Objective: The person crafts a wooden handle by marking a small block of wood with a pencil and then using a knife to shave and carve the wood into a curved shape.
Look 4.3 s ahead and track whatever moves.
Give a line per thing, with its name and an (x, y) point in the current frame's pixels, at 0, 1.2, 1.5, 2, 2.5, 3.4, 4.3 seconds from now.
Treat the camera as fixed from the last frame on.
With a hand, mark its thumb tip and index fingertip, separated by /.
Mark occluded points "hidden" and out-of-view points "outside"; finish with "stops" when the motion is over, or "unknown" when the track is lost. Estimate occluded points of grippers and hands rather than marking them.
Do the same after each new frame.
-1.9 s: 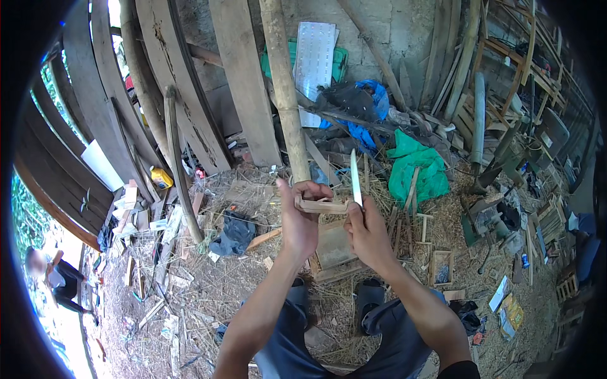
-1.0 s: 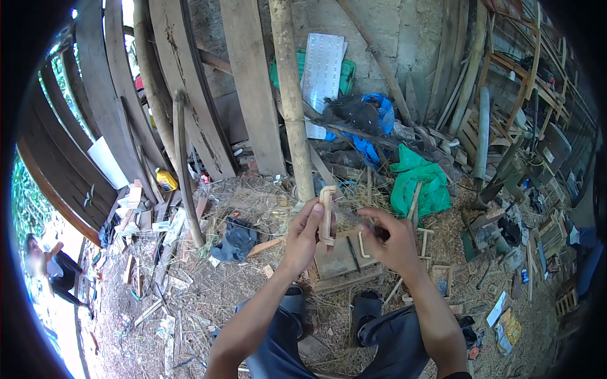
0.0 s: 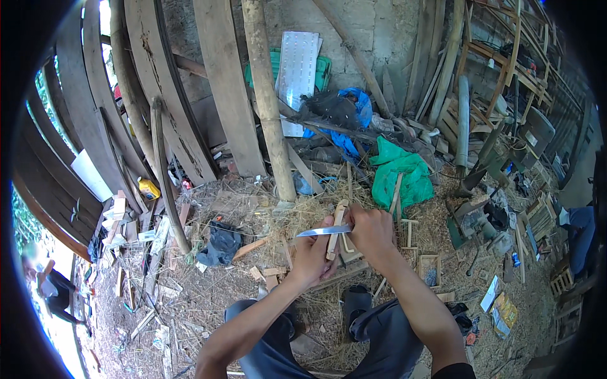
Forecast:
carving knife: (337, 229) (371, 183) (387, 182) (339, 209) (331, 210) (345, 196) (322, 224)
thick U-shaped wooden handle: (336, 230) (326, 217) (320, 216) (321, 202) (319, 205) (325, 213) (321, 215)
left hand: (326, 221)/(342, 222) (319, 210)/(328, 207) (313, 206)/(331, 203) (318, 213)/(321, 198) (320, 214)/(323, 203) (314, 214)/(326, 213) (312, 206)/(326, 206)
right hand: (350, 220)/(353, 218) (342, 205)/(341, 200) (363, 196)/(362, 203) (343, 212)/(346, 206) (340, 219)/(345, 213) (343, 203)/(359, 200) (334, 226)/(342, 220)

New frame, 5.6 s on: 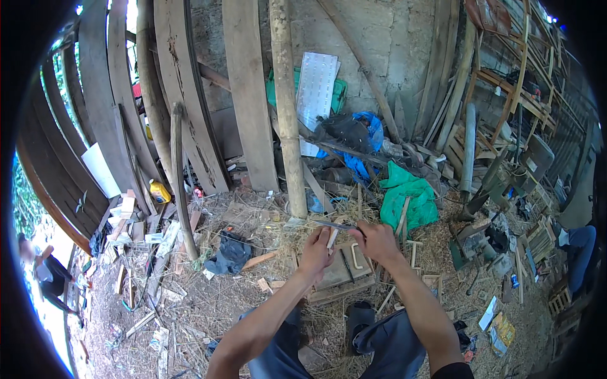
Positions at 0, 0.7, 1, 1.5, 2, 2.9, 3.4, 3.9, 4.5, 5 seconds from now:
carving knife: (344, 228) (348, 229) (331, 231) (352, 225) (332, 235) (351, 226) (336, 226) (366, 202) (387, 195) (392, 193)
left hand: (326, 226)/(333, 230) (322, 231)/(330, 235) (322, 228)/(330, 230) (326, 230)/(334, 233) (319, 223)/(328, 227) (324, 228)/(332, 228) (326, 231)/(333, 232) (329, 228)/(328, 216) (336, 229)/(343, 234) (334, 227)/(339, 246)
right hand: (348, 232)/(359, 233) (349, 231)/(361, 228) (338, 236)/(349, 231) (350, 233)/(365, 227) (337, 237)/(348, 237) (350, 231)/(364, 227) (339, 230)/(353, 224) (349, 225)/(348, 233) (353, 226)/(352, 218) (366, 225)/(363, 221)

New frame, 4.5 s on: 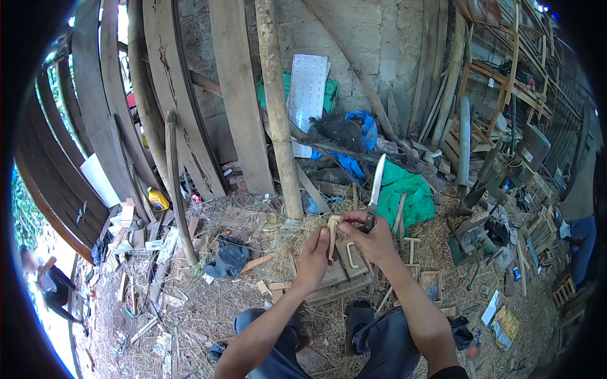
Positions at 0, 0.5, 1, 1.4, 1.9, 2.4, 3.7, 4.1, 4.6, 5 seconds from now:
carving knife: (376, 192) (381, 191) (352, 196) (354, 199) (345, 202) (333, 221) (333, 210) (333, 220) (334, 213) (331, 213)
thick U-shaped wooden handle: (332, 235) (328, 237) (319, 227) (328, 229) (316, 223) (316, 225) (318, 225) stops
left hand: (326, 229)/(334, 234) (324, 227)/(329, 245) (317, 224)/(334, 225) (333, 234)/(329, 220) (322, 227)/(316, 214) (319, 227)/(313, 219) (319, 231)/(315, 218) (324, 228)/(321, 219) stops
right hand: (343, 225)/(342, 217) (356, 224)/(354, 220) (351, 220)/(350, 214) (341, 226)/(347, 224) (345, 225)/(348, 225) (339, 232)/(344, 234) (340, 229)/(338, 241) (339, 227)/(346, 229) (341, 227)/(345, 233) (341, 224)/(341, 248)

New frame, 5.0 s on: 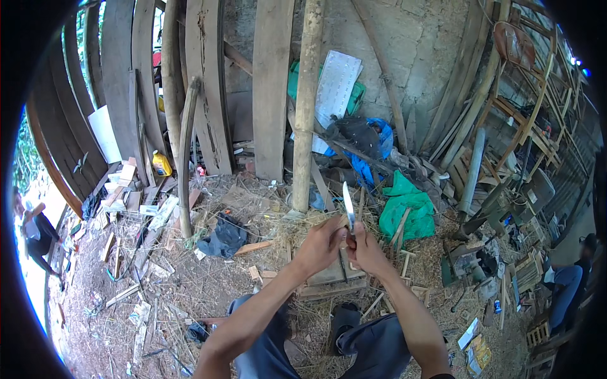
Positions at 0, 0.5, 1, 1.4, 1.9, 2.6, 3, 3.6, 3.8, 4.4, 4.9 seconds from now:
carving knife: (350, 212) (351, 225) (350, 222) (367, 213) (358, 223) (348, 230) (366, 226) (348, 239) (351, 238) (365, 234) (360, 249)
thick U-shaped wooden handle: (341, 224) (336, 223) (342, 225) (342, 225) (339, 225) (333, 234) (339, 218) (359, 233) (359, 234) (357, 243) (315, 221)
left hand: (345, 231)/(345, 217) (335, 223)/(334, 221) (342, 230)/(340, 227) (339, 224)/(347, 231) (337, 223)/(344, 232) (337, 239)/(328, 237) (341, 231)/(343, 228) (358, 245)/(363, 246) (359, 247)/(363, 247) (355, 252)/(356, 242) (317, 223)/(316, 225)
right hand: (358, 224)/(352, 248) (359, 230)/(362, 235) (357, 230)/(361, 240) (373, 224)/(371, 233) (364, 229)/(371, 234) (353, 236)/(361, 243) (357, 234)/(361, 235) (362, 244)/(365, 240) (368, 235)/(369, 238) (377, 237)/(379, 240) (360, 253)/(363, 257)

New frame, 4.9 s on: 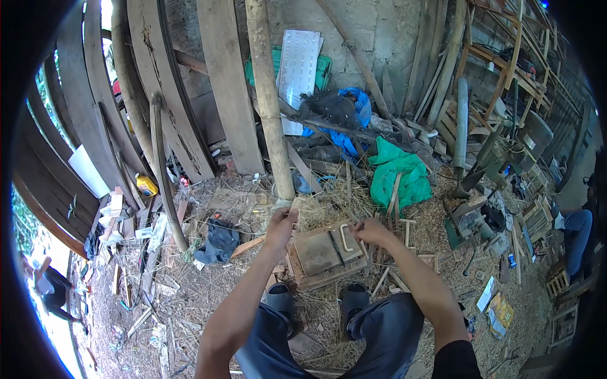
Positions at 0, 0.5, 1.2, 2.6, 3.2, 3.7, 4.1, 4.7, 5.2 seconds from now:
carving knife: (349, 228) (352, 223) (359, 209) (401, 186) (355, 197) (318, 227) (346, 219) (343, 220) (341, 209)
thick U-shaped wooden handle: (293, 209) (305, 208) (306, 200) (306, 207) (288, 205) (286, 200) (301, 205) (296, 201) (286, 208)
slim U-shaped wooden handle: (343, 238) (347, 226) (316, 191) (350, 182) (310, 214) (294, 206) (307, 201) (300, 202) (281, 205)
left hand: (295, 211)/(295, 214) (304, 207)/(302, 202) (308, 212)/(307, 196) (306, 215)/(305, 202) (288, 208)/(293, 201) (294, 210)/(293, 204) (302, 214)/(302, 201) (302, 215)/(302, 205) (274, 204)/(277, 196)
right hand: (350, 233)/(354, 237) (347, 235)/(356, 228) (324, 210)/(333, 202) (342, 201)/(344, 191) (312, 222)/(314, 206) (323, 222)/(319, 212) (323, 217)/(329, 209) (317, 217)/(323, 212) (319, 224)/(321, 207)

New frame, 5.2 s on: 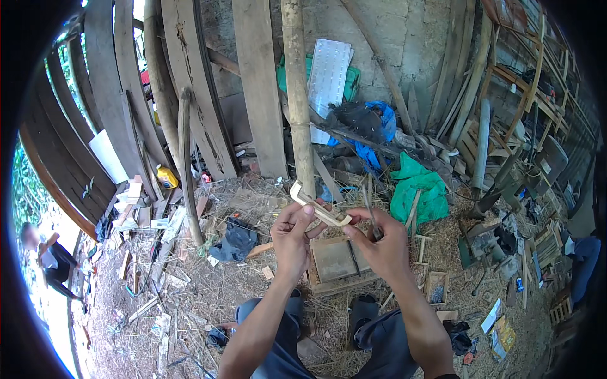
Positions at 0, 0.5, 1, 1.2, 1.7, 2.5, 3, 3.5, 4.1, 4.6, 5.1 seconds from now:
carving knife: (373, 218) (372, 216) (374, 224) (372, 227) (372, 229) (373, 229) (372, 230) (367, 234) (379, 218) (333, 233) (388, 233)
thick U-shaped wooden handle: (320, 212) (319, 206) (322, 207) (320, 209) (317, 208) (317, 208) (317, 208) (322, 207) (333, 220) (318, 212) (329, 213)
slim U-shaped wooden handle: (317, 208) (316, 210) (319, 208) (316, 211) (316, 213) (315, 212) (315, 212) (328, 206) (349, 198) (326, 211) (330, 206)
left hand: (308, 208)/(312, 200) (311, 210)/(313, 199) (312, 210)/(314, 199) (311, 211)/(314, 200) (309, 210)/(313, 200) (309, 210)/(314, 201) (308, 209)/(313, 201) (327, 219)/(326, 208) (317, 217)/(328, 210) (318, 217)/(319, 205) (308, 211)/(310, 199)
right hand: (350, 230)/(354, 215) (348, 228)/(352, 212) (351, 224)/(355, 209) (350, 224)/(353, 209) (350, 225)/(351, 210) (349, 226)/(351, 209) (346, 231)/(349, 212) (346, 230)/(348, 216) (360, 215)/(363, 207) (349, 225)/(350, 214) (360, 217)/(370, 200)

